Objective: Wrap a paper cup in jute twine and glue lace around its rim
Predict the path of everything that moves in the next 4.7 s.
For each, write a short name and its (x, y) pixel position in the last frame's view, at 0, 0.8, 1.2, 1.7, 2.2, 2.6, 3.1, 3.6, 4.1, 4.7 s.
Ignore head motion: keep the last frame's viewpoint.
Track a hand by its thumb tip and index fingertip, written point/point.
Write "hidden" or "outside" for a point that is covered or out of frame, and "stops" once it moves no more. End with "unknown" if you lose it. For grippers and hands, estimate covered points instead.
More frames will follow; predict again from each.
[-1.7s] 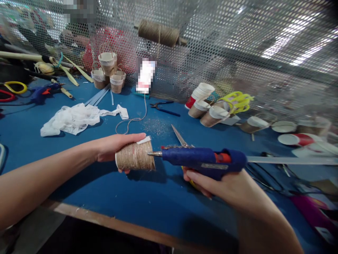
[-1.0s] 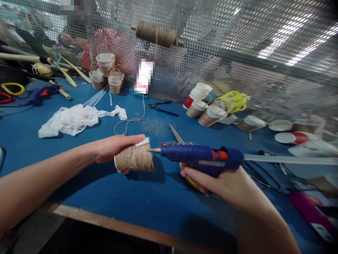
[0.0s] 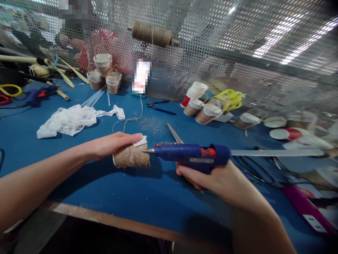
twine-wrapped paper cup: (132, 155) (130, 144) (134, 150) (136, 152) (137, 155) (134, 156) (133, 156) (133, 153) (134, 151) (136, 150)
blue hot glue gun: (192, 155) (204, 135) (199, 125) (190, 132) (193, 136) stops
short white lace strip: (140, 141) (136, 128) (140, 136) (143, 145) (145, 148) (145, 148) (145, 151) (145, 150) (146, 147) (146, 141)
left hand: (144, 135)/(146, 151) (137, 124)/(143, 146) (139, 124)/(142, 149) (139, 133)/(139, 147) (142, 139)/(139, 151) (142, 134)/(131, 152) (142, 133)/(138, 155) (143, 133)/(137, 151) (143, 131)/(139, 150) (151, 152)/(142, 146)
right hand: (175, 165)/(181, 172) (190, 148)/(188, 148) (195, 127)/(198, 136) (186, 130)/(186, 130) (149, 150)/(153, 151) (153, 158)/(157, 161) (154, 161)/(154, 163) (153, 155)/(157, 150) (147, 154)/(152, 148) (150, 157)/(151, 145)

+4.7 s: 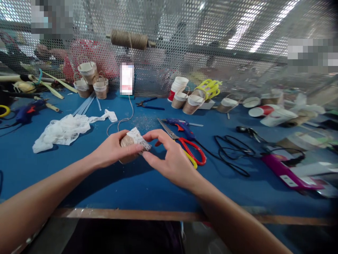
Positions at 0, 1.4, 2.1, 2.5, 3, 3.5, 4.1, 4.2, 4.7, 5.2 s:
left hand: (145, 146)/(136, 143) (145, 141)/(140, 143) (138, 130)/(142, 144) (140, 134)/(138, 136) (147, 154)/(134, 126) (147, 160)/(137, 124) (146, 155)/(137, 124) (146, 156)/(137, 123) (136, 133)/(134, 134) (131, 130)/(129, 130)
right hand: (144, 151)/(144, 140) (149, 136)/(149, 132) (146, 140)/(146, 133) (145, 141)/(146, 130) (145, 141)/(145, 133) (144, 144)/(146, 147) (143, 145)/(147, 149) (143, 146)/(147, 151) (140, 153)/(145, 158) (139, 153)/(143, 158)

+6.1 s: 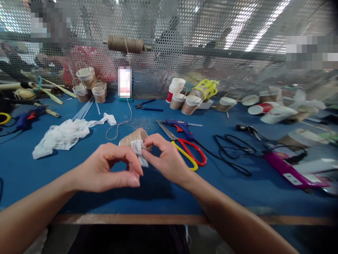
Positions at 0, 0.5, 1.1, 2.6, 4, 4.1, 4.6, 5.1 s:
twine-wrapped paper cup: (133, 141) (129, 141) (132, 141) (128, 137) stops
blue hot glue gun: (181, 127) (181, 127) (181, 127) (188, 142) stops
short white lace strip: (139, 150) (137, 155) (137, 159) (133, 150) stops
left hand: (139, 172)/(137, 173) (136, 152)/(135, 139) (140, 154)/(136, 134) (136, 147)/(127, 132) stops
right hand: (142, 150)/(144, 150) (142, 153)/(143, 153) (140, 147)/(141, 150) (173, 153)/(175, 154) (171, 153)/(173, 155) (171, 151)/(173, 154) (172, 152)/(172, 152) (173, 152)/(175, 157)

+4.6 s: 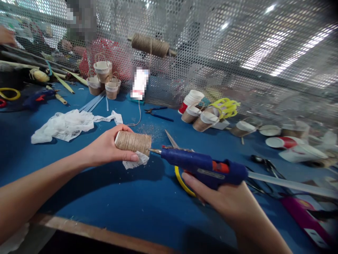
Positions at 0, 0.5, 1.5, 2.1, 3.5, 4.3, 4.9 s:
short white lace strip: (136, 161) (136, 161) (138, 167) (139, 167) (143, 166) (142, 165) (140, 165)
left hand: (141, 158)/(133, 139) (141, 158)/(133, 138) (141, 165)/(135, 141) stops
right hand: (180, 172)/(179, 172) (181, 173)/(181, 178) (179, 170)/(189, 180) (179, 173)/(188, 182) (181, 170)/(190, 179) (184, 170)/(193, 181) (181, 170)/(194, 184)

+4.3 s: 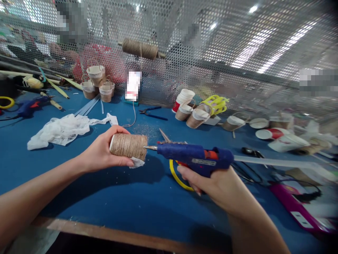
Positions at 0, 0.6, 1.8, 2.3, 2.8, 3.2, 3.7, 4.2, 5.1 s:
twine-wrapped paper cup: (129, 147) (128, 146) (130, 150) (130, 148) (129, 143) (129, 147) (125, 137) (125, 136) (139, 139)
blue hot glue gun: (195, 157) (191, 156) (192, 152) (193, 154) (188, 157) (191, 153) (195, 136) (184, 135) (184, 140)
short white lace strip: (137, 163) (135, 163) (139, 167) (138, 166) (134, 162) (138, 163) (134, 155) (133, 154) (146, 153)
left hand: (135, 163)/(128, 137) (135, 163)/(128, 138) (136, 167)/(129, 139) (136, 166)/(128, 139) (136, 157)/(127, 139) (136, 164)/(128, 137) (132, 155)/(123, 132) (133, 149)/(125, 132) (136, 152)/(140, 140)
right hand: (175, 164)/(184, 174) (172, 164)/(184, 177) (173, 162)/(176, 168) (174, 163)/(177, 170) (169, 167)/(177, 174) (172, 162)/(178, 173) (179, 145)/(183, 152) (181, 134)/(183, 134) (150, 149)/(151, 150)

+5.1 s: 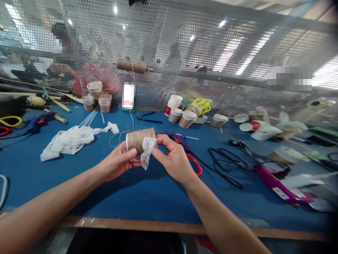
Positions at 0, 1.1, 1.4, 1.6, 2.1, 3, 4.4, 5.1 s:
twine-wrapped paper cup: (140, 140) (141, 145) (140, 148) (133, 158) (131, 159) (128, 163) (130, 159) (135, 157)
short white lace strip: (147, 151) (150, 149) (142, 162) (130, 147) (130, 147) (131, 156) (137, 151) (139, 151)
left hand: (140, 150)/(141, 142) (139, 158)/(147, 162) (139, 157)/(144, 159) (129, 140)/(128, 139) (126, 133)/(122, 134) (133, 140)/(128, 142) (135, 142)/(139, 146) (140, 151)/(137, 140)
right hand: (151, 147)/(151, 148) (152, 145)/(152, 146) (146, 156)/(147, 155) (143, 160)/(144, 160) (142, 165)/(143, 167) (140, 172)/(141, 175) (139, 162)/(141, 159) (142, 157)/(142, 156)

